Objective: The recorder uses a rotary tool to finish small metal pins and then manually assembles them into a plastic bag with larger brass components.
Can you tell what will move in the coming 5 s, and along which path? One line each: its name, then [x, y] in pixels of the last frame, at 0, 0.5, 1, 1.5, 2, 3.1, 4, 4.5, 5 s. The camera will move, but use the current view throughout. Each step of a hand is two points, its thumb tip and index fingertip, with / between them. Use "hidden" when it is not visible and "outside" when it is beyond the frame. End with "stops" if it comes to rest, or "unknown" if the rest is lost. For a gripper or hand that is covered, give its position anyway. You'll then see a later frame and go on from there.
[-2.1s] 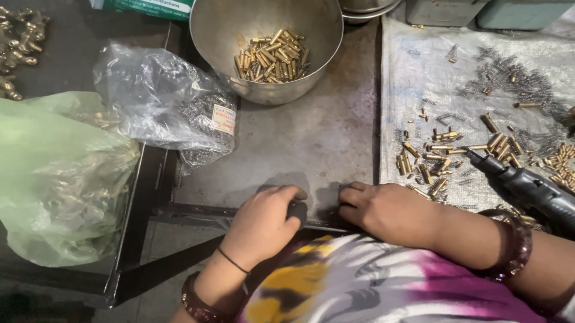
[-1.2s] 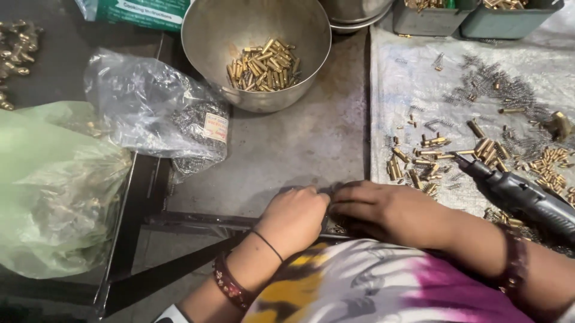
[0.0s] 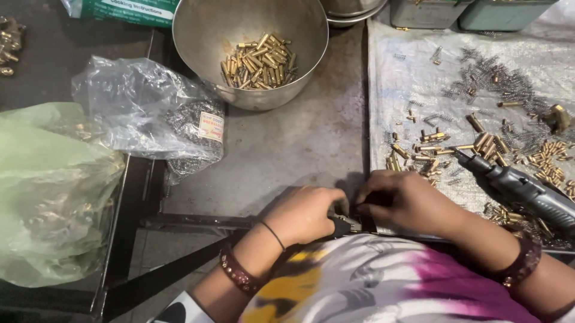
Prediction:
black rotary tool: [521, 190] [521, 190] [521, 190] [521, 190] [521, 190] [521, 190] [521, 190] [521, 190] [552, 189]
pile of loose brass pins: [440, 156] [440, 156] [440, 156] [440, 156] [440, 156] [440, 156] [440, 156] [440, 156] [495, 164]
left hand: [329, 222]/[344, 210] [335, 216]/[339, 200] [314, 186]/[325, 178] [325, 211]/[336, 200] [324, 192]/[330, 182] [300, 168]/[304, 171] [307, 172]/[314, 170] [308, 171]/[315, 169] [457, 182]/[485, 124]
right hand: [367, 210]/[361, 201] [371, 203]/[366, 194] [362, 223]/[352, 207] [339, 134]/[333, 122] [371, 136]/[367, 139] [356, 226]/[332, 212] [350, 229]/[339, 224] [529, 126]/[531, 99] [527, 160]/[538, 137]

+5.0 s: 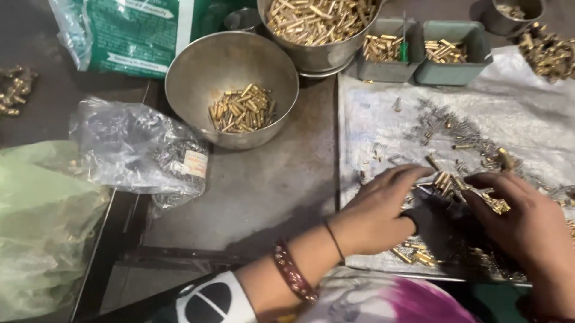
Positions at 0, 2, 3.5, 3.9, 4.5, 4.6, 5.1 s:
light green plastic bag of brass components: [43, 229] hidden [21, 213] outside [367, 117] outside [466, 194]
black rotary tool: [485, 226] [537, 235] hidden outside stops
pile of loose brass pins: [427, 205] [524, 188] [547, 208] stops
left hand: [407, 220]/[426, 168] [461, 172]/[480, 123] outside outside outside/[399, 261] [430, 218]/[461, 174] [395, 154]/[406, 135]
right hand: [470, 200]/[477, 180] outside unknown

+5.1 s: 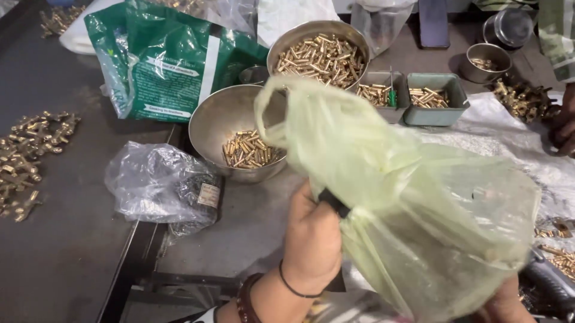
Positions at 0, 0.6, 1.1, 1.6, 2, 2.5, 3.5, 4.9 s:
light green plastic bag of brass components: [418, 220] [308, 169] [339, 210] [339, 230] [344, 228] [336, 246] [335, 221] [329, 217]
left hand: [343, 188]/[351, 173] [291, 150]/[287, 126] [358, 263]/[361, 227] [326, 296]/[329, 259] [286, 255]/[295, 231] [290, 301]/[295, 251] [293, 266]/[287, 233] [345, 221]/[365, 181]
right hand: [460, 241]/[442, 218] [375, 213]/[364, 198] [409, 222]/[385, 181] [399, 200]/[386, 191] [436, 204]/[428, 196] [391, 299]/[383, 263] [423, 214]/[434, 187] [331, 265]/[329, 248]

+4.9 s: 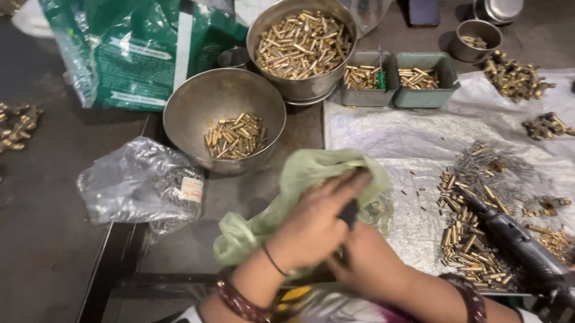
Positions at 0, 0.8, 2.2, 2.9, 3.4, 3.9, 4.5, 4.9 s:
light green plastic bag of brass components: [323, 211] [337, 196] [345, 205] [325, 205] [327, 215] [335, 208] [337, 202] [337, 198]
left hand: [340, 216]/[363, 173] [308, 192]/[299, 148] [317, 150]/[313, 142] [317, 245]/[328, 217] [261, 251]/[252, 219] [275, 220]/[270, 205] [278, 176]/[282, 171] [263, 177]/[267, 170]
right hand: [325, 261]/[323, 243] [370, 196]/[404, 146] [407, 169]/[401, 164] [376, 181]/[369, 167] [393, 193]/[383, 172] [337, 274]/[316, 248] [340, 288]/[324, 280] [342, 287]/[324, 264]

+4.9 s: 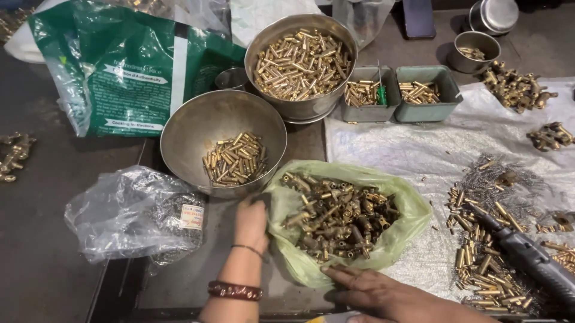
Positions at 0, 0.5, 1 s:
left hand: [265, 199]/[269, 191] [326, 291]/[335, 253] [333, 296]/[341, 271]
right hand: [354, 322]/[333, 294] [383, 247]/[384, 199] [405, 255]/[408, 205]

